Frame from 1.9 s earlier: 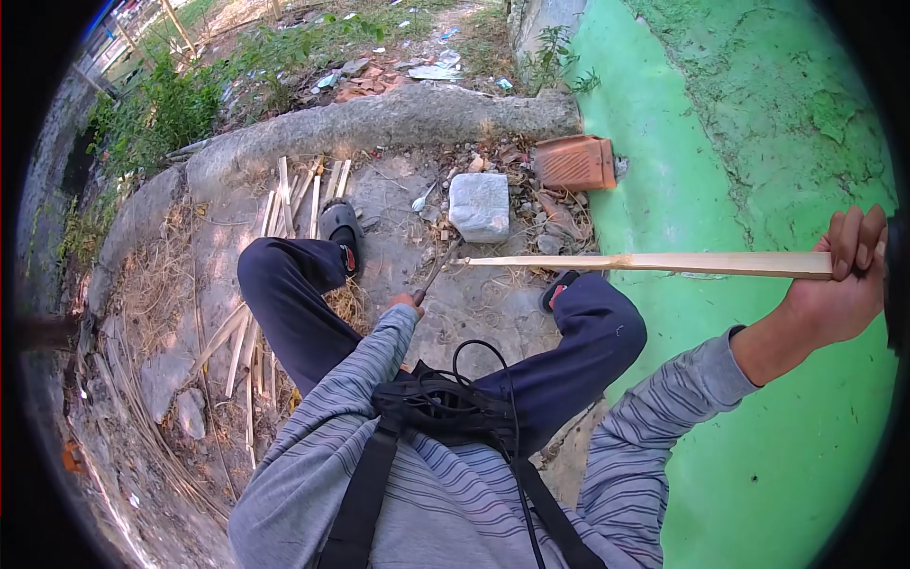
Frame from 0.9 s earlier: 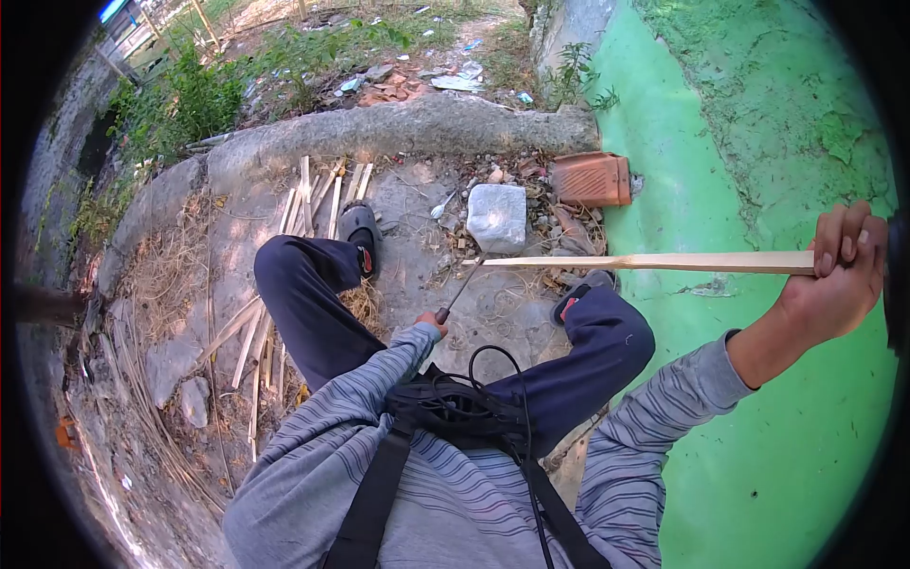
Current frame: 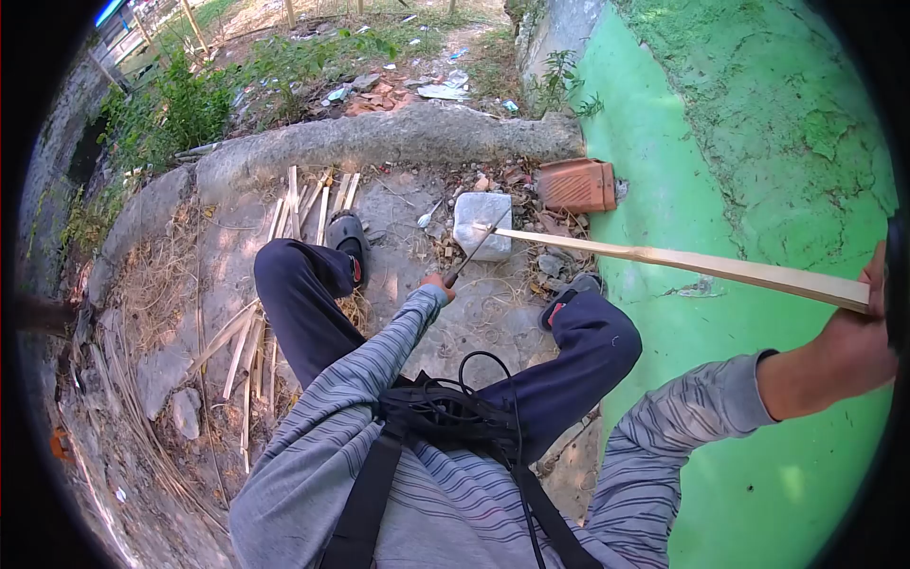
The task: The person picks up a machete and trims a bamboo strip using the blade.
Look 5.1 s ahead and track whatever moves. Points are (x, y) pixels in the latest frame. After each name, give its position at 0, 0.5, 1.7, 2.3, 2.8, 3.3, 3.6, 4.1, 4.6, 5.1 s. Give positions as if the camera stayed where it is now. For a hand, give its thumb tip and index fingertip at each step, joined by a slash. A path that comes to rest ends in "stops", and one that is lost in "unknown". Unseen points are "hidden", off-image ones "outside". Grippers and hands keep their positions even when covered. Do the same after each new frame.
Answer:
machete with a dark handle: (471, 253) (470, 252) (465, 256) (488, 255) (474, 253) (449, 247) (456, 239) (420, 245) (411, 249) (440, 266)
long pale bamboo strip: (661, 257) (662, 248) (634, 280) (646, 272) (648, 283) (641, 274) (644, 313) (627, 326) (580, 306) (565, 327)
left hand: (450, 290)/(445, 285) (454, 289)/(442, 279) (445, 293)/(437, 287) (467, 295)/(465, 287) (443, 294)/(441, 287) (430, 287)/(419, 281) (446, 292)/(436, 289) (423, 297)/(413, 297) (418, 301)/(410, 303) (432, 311)/(423, 315)

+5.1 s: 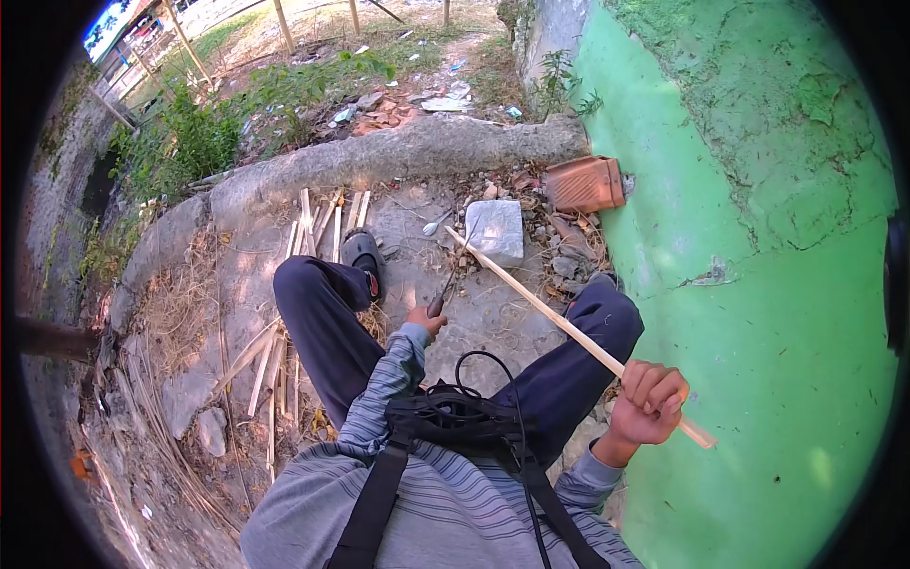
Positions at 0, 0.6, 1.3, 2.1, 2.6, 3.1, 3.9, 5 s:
machete with a dark handle: (451, 275) (481, 262) (433, 238) (430, 237) (452, 239) (444, 255) (464, 247) (500, 236)
long pale bamboo strip: (562, 323) (584, 302) (526, 260) (496, 288) (475, 296) (461, 304) (466, 293) (463, 291)
left hand: (445, 320)/(437, 324) (463, 315)/(449, 307) (429, 302)/(419, 301) (441, 296)/(426, 311) (472, 310)/(450, 308) (461, 327)/(447, 319) (472, 330)/(464, 311) (480, 350)/(464, 305)
right hand: (683, 399)/(653, 408) (719, 341)/(671, 362) (574, 281)/(557, 303) (477, 346)/(501, 292) (460, 361)/(501, 289) (536, 348)/(533, 301) (454, 312)/(461, 305) (483, 274)/(482, 261)

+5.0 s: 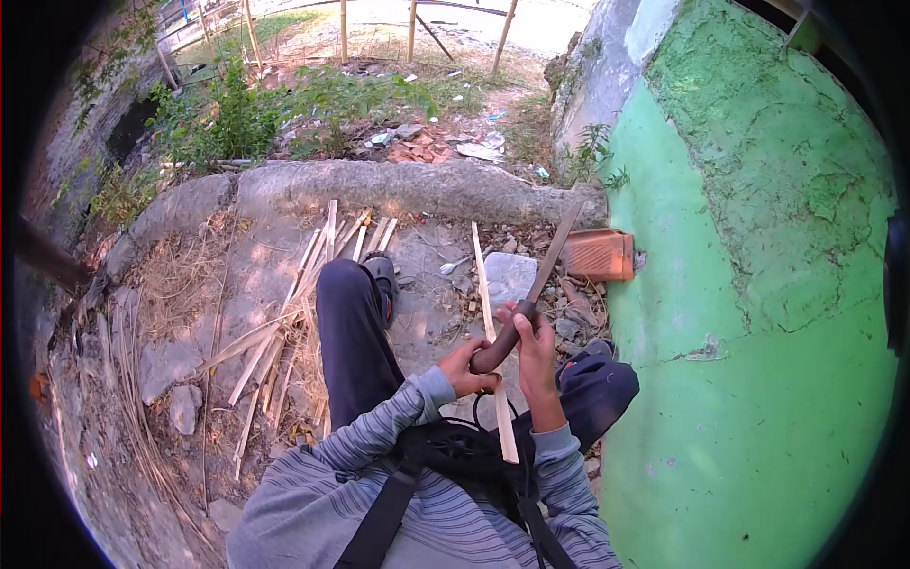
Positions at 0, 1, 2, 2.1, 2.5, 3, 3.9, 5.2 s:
machete with a dark handle: (537, 287) (515, 303) (535, 262) (531, 260) (531, 263) (503, 279) (488, 286) (548, 259)
long pale bamboo strip: (491, 330) (443, 298) (498, 315) (495, 320) (496, 323) (498, 329) (528, 323) (571, 244)
left hand: (496, 386)/(488, 343) (441, 304)/(458, 305) (498, 334)/(516, 349) (498, 344)/(512, 356) (496, 338)/(522, 350) (505, 378)/(510, 366) (508, 348)/(504, 339) (496, 348)/(492, 309)
right hand: (518, 318)/(516, 306) (521, 371)/(531, 352) (530, 329)/(529, 310) (528, 321)/(526, 303) (518, 317)/(515, 300) (495, 325)/(498, 313) (565, 406)/(551, 404) (583, 417)/(573, 410)

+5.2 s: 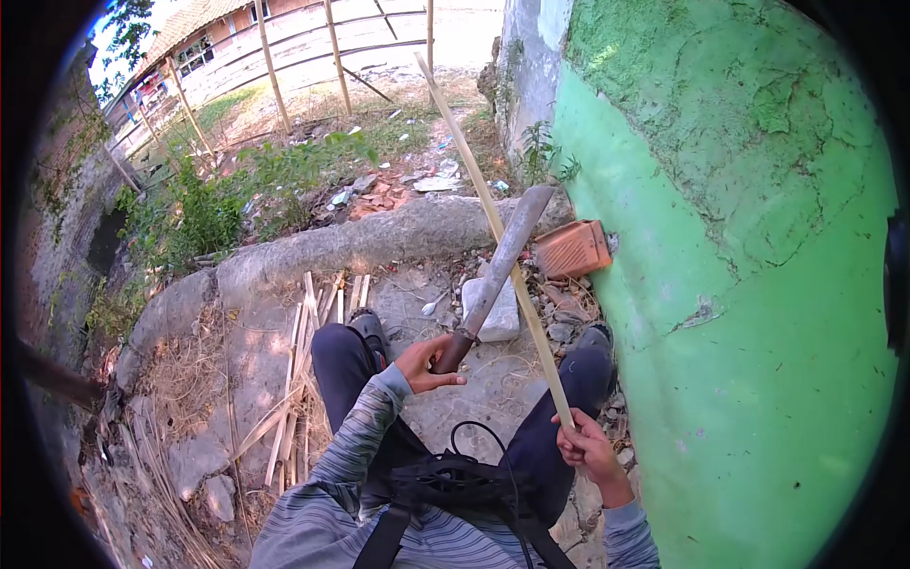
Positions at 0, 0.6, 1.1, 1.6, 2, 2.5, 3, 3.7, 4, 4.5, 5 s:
machete with a dark handle: (493, 282) (508, 299) (524, 331) (504, 290) (498, 300) (507, 314) (499, 291) (450, 246) (505, 289) (482, 299) (469, 343)
long pale bamboo strip: (509, 260) (509, 264) (514, 266) (512, 269) (502, 276) (507, 272) (504, 266) (505, 285) (518, 272) (501, 297) (490, 354)
left hand: (464, 382)/(453, 345) (459, 339)/(448, 324) (462, 354)/(466, 336) (451, 331)/(454, 317) (442, 337)/(445, 326) (445, 338)/(449, 327) (433, 322)/(438, 314) (411, 286)/(410, 281) (439, 313)/(441, 305) (427, 329)/(428, 321) (422, 365)/(420, 356)
right hand: (569, 427)/(558, 422) (549, 388)/(537, 391) (552, 390)/(541, 396) (549, 393)/(541, 400) (543, 394)/(536, 401) (552, 396)/(544, 403) (558, 398)/(553, 406) (578, 435)/(574, 442) (580, 431)/(575, 439) (553, 422)/(547, 428) (537, 436)/(528, 439)

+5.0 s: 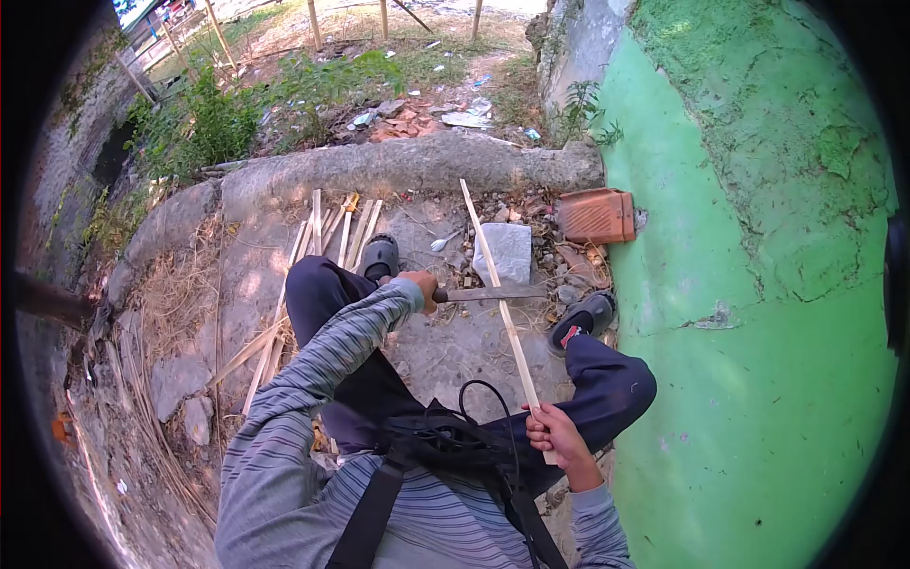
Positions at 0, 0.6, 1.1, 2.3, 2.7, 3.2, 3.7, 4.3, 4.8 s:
machete with a dark handle: (481, 293) (479, 294) (502, 331) (505, 333) (523, 357) (533, 367) (533, 367) (517, 335) (526, 352)
left hand: (426, 308)/(426, 298) (421, 306)/(422, 297) (441, 344)/(441, 338) (454, 362)/(450, 355) (467, 377)/(466, 369) (472, 384)/(474, 378) (474, 384)/(476, 378) (468, 364)/(471, 356) (474, 372)/(475, 364)

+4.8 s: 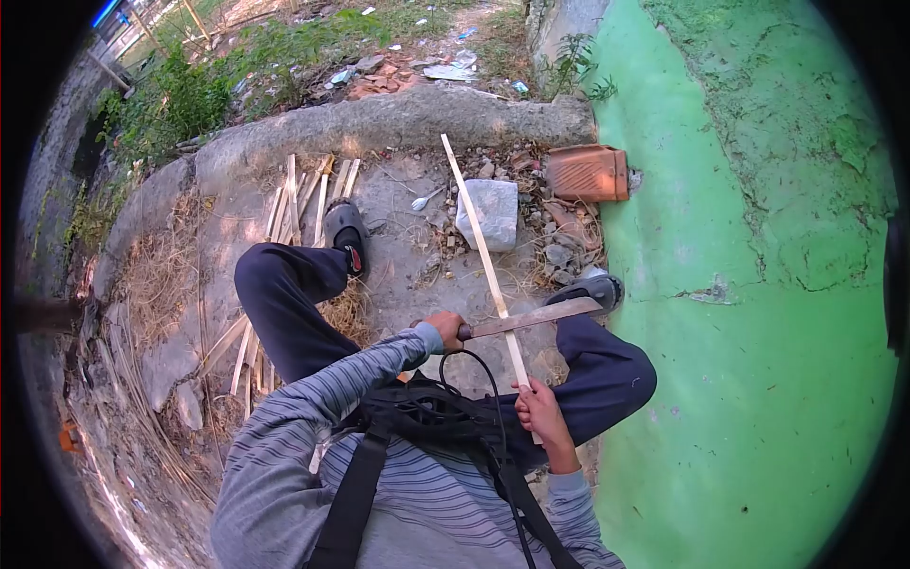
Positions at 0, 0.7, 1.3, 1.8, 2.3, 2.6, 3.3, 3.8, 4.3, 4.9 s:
machete with a dark handle: (512, 321) (514, 311) (519, 339) (509, 314) (506, 312) (505, 302) (489, 278) (476, 269) (501, 314) (510, 325)
left hand: (456, 344)/(458, 335) (455, 337)/(461, 329) (455, 343)/(461, 336) (452, 332)/(457, 325) (450, 331)/(457, 323) (451, 328)/(456, 320) (431, 305)/(432, 299) (427, 301)/(426, 295) (440, 331)/(441, 325) (446, 335)/(448, 327)

